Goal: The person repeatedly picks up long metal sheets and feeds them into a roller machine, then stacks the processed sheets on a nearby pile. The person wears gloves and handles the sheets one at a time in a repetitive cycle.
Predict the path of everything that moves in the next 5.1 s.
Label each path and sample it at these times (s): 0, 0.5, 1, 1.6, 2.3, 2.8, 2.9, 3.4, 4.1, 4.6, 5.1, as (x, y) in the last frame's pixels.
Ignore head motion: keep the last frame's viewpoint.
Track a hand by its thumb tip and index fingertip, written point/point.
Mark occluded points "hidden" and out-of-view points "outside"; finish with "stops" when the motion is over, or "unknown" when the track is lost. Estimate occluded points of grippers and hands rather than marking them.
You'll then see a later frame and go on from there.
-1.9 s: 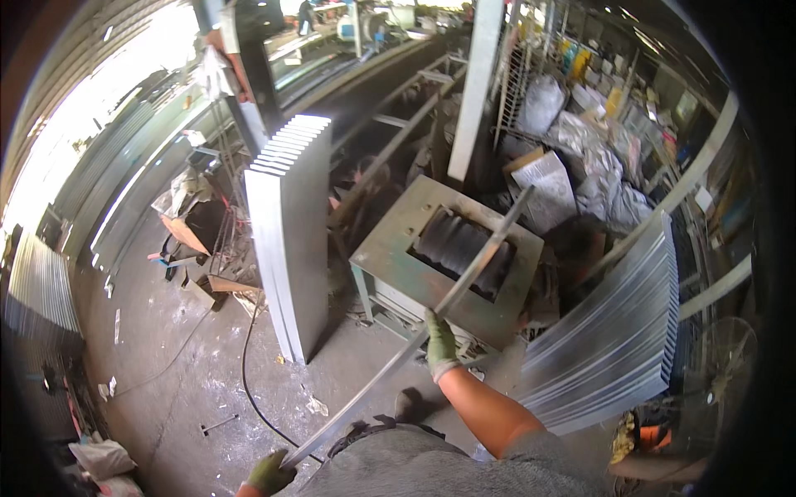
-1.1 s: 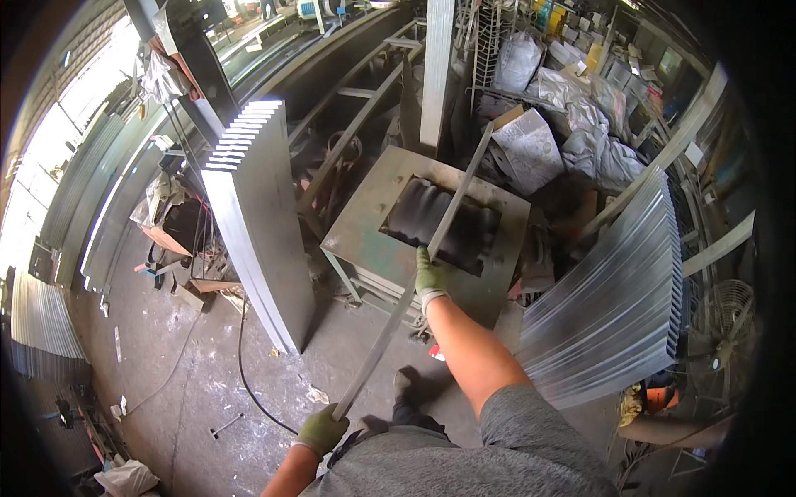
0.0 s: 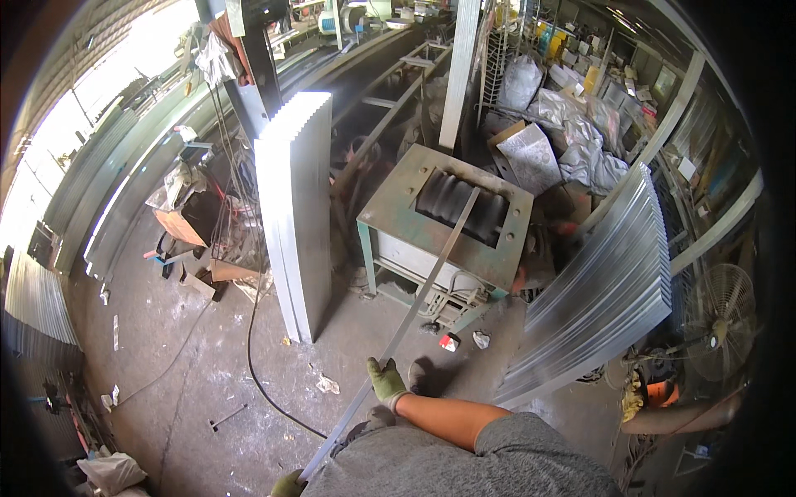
long flat silver metal bar: (391, 349) (439, 251) (472, 176) (476, 181) (404, 332) (422, 301) (429, 286) (450, 249) (434, 294) (415, 332) (418, 320)
left hand: (307, 475)/(306, 469) (373, 378)/(366, 381) (436, 255)/(425, 261) (436, 274)/(428, 278) (320, 473)/(317, 466) (334, 449)/(324, 438) (349, 435)/(341, 430) (398, 351)/(383, 364) (361, 404)/(357, 415) (328, 455)/(330, 459) (327, 457)/(322, 461)
right hand: (367, 360)/(381, 361) (432, 249)/(430, 268) (484, 376)/(475, 388) (467, 349)/(461, 358) (405, 327)/(403, 336) (422, 282)/(444, 271) (430, 259)/(448, 247) (454, 210)/(459, 205) (432, 262)/(438, 247) (397, 330)/(403, 313) (391, 338)/(398, 317)

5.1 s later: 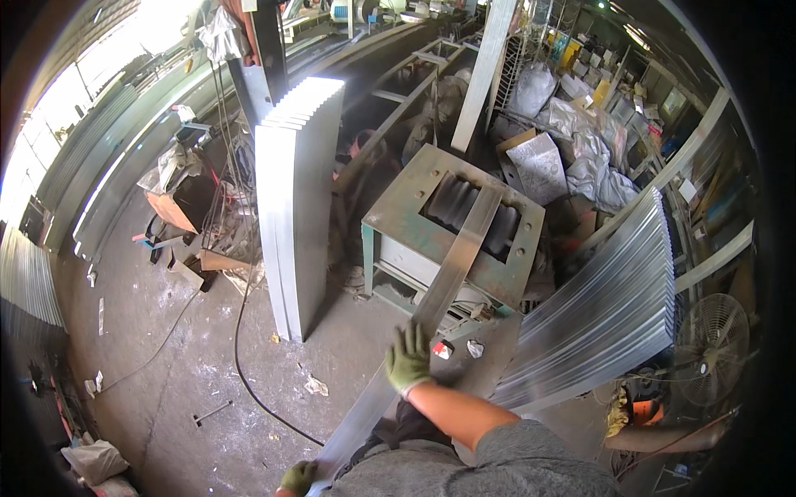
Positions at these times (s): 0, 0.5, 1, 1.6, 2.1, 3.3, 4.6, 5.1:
long flat silver metal bar: (418, 331) (473, 222) (496, 175) (484, 210) (475, 238) (421, 335) (420, 320) (399, 333)
left hand: (316, 465)/(311, 467) (412, 329)/(394, 338) (461, 243)/(442, 254) (434, 317)/(414, 330) (435, 327)/(417, 338) (320, 477)/(314, 476) (335, 462)/(333, 445) (304, 475)/(300, 464)
right hand: (390, 349)/(399, 327) (426, 300)/(433, 279) (464, 262)/(466, 248) (444, 242)/(444, 228) (439, 258)/(436, 250) (364, 414)/(357, 402) (359, 360)/(373, 369) (332, 404)/(340, 401)

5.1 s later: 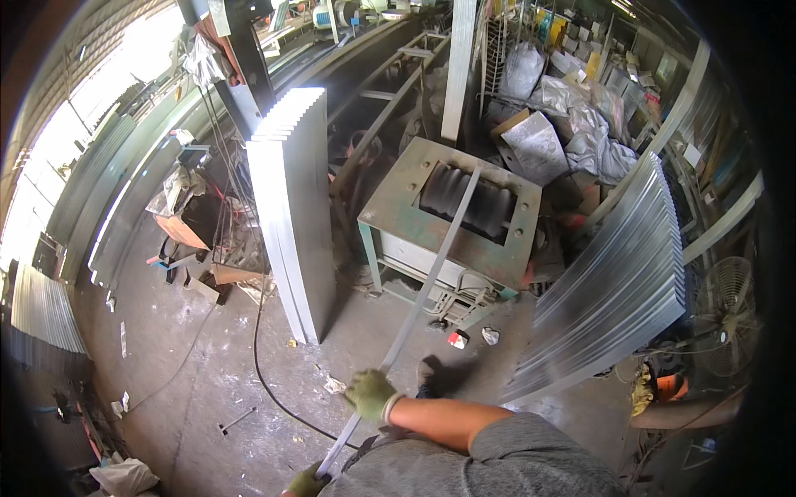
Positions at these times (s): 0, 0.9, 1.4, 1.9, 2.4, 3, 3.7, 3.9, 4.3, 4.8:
long flat silver metal bar: (408, 326) (482, 157) (480, 173) (434, 296) (421, 322) (452, 257) (440, 305) (434, 317) (419, 349) (428, 312)
left hand: (325, 473)/(321, 462) (455, 237)/(441, 240) (435, 271)/(423, 281) (359, 440)/(353, 438) (335, 471)/(331, 464) (398, 362)/(387, 373) (371, 416)/(369, 424) (363, 431)/(361, 438) (335, 472)/(335, 475) (354, 437)/(345, 440)
right hand: (344, 399)/(353, 396) (490, 364)/(496, 351) (498, 336)/(500, 325) (416, 315)/(416, 301) (390, 381)/(390, 366) (438, 230)/(441, 230) (418, 297)/(422, 292) (410, 318)/(414, 313) (376, 378)/(381, 369) (398, 327)/(403, 307)

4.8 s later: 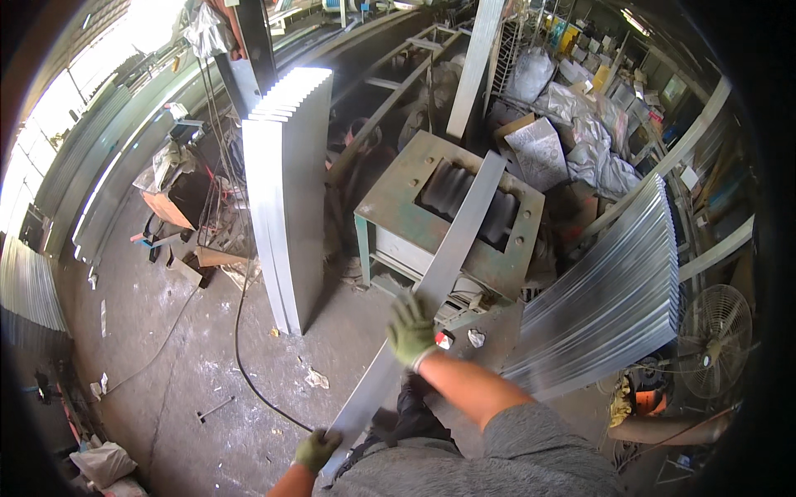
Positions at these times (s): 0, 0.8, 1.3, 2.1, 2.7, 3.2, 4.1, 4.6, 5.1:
long flat silver metal bar: (419, 313) (491, 169) (484, 180) (480, 194) (480, 185) (464, 230) (413, 330) (391, 324) (372, 141)
left hand: (337, 437)/(327, 438) (455, 242)/(436, 253) (436, 279)/(419, 289) (442, 284)/(425, 295) (435, 283)/(424, 285) (408, 339)/(392, 351) (336, 446)/(326, 451) (292, 452)/(291, 454) (339, 393)/(326, 373)
right hand: (388, 327)/(395, 306) (458, 248)/(465, 230) (443, 254)/(446, 244) (446, 262)/(447, 249) (443, 252)/(444, 243) (427, 256)/(427, 248) (355, 381)/(359, 376) (399, 349)/(414, 334) (350, 312)/(358, 294)

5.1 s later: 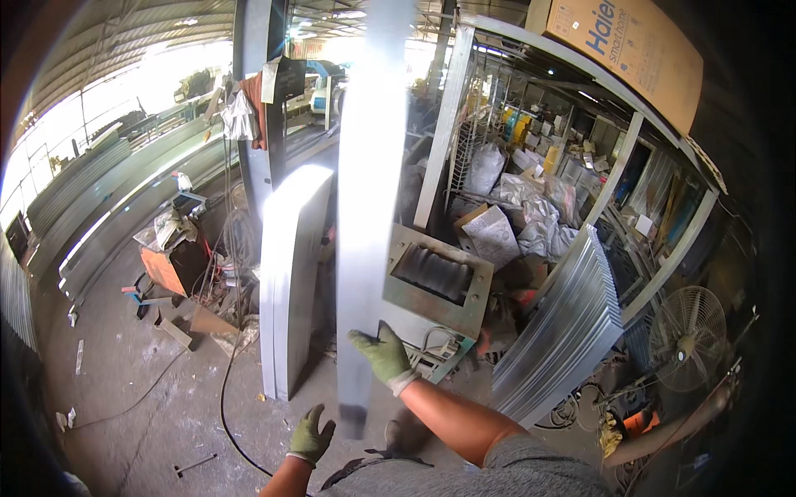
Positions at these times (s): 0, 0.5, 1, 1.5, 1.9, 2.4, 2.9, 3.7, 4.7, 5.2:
long flat silver metal bar: (368, 217) (319, 377) (381, 380) (423, 327) (422, 325) (390, 379) (397, 376) (406, 370) (418, 335) (403, 364)
left hand: (334, 424)/(322, 408) (193, 418)/(142, 382) outside/(269, 487) (365, 437)/(358, 438) (367, 432)/(362, 431) outside (330, 488)/(327, 483) outside/(322, 494) (384, 395)/(372, 411) (344, 445)/(341, 458)
right hand: (350, 334)/(355, 325) (362, 376)/(352, 367) (389, 378)/(379, 374) (432, 312)/(427, 308) (435, 312)/(428, 308) (393, 374)/(387, 370) (406, 360)/(402, 356) (399, 370)/(396, 367) (413, 302)/(417, 302) (389, 346)/(394, 344)

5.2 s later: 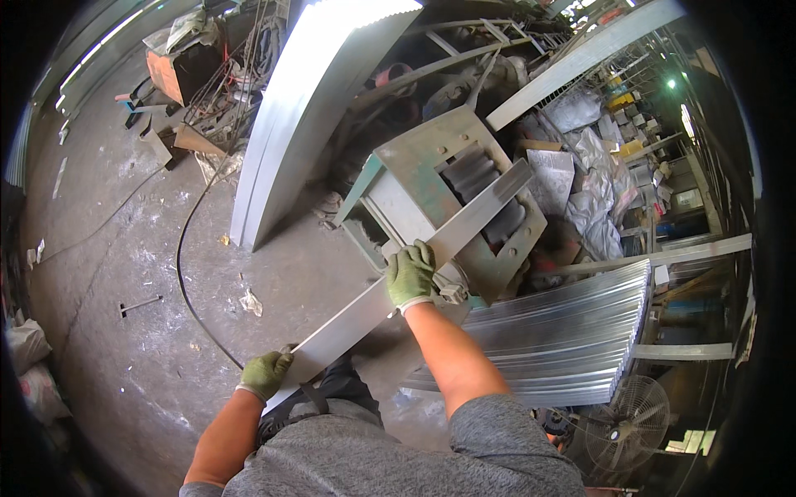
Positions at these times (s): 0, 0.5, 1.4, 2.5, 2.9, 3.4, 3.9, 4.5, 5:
long flat silver metal bar: (396, 288) (369, 305) (369, 296) (425, 256) (378, 291) (406, 268) (408, 264) (422, 258) (401, 279)
left hand: (289, 356)/(282, 366) (239, 392)/(238, 397) (238, 390)/(233, 396) (306, 365)/(307, 346) (250, 406)/(254, 388) (280, 372)/(280, 356) (279, 389)/(271, 369) (349, 320)/(334, 315) (309, 347)/(297, 351)
right hand: (391, 258)/(397, 257) (330, 304)/(339, 302) (323, 316)/(328, 305) (389, 244)/(398, 259) (315, 309)/(328, 319) (367, 268)/(378, 282) (344, 291)/(352, 294) (422, 205)/(426, 221) (379, 243)/(388, 256)

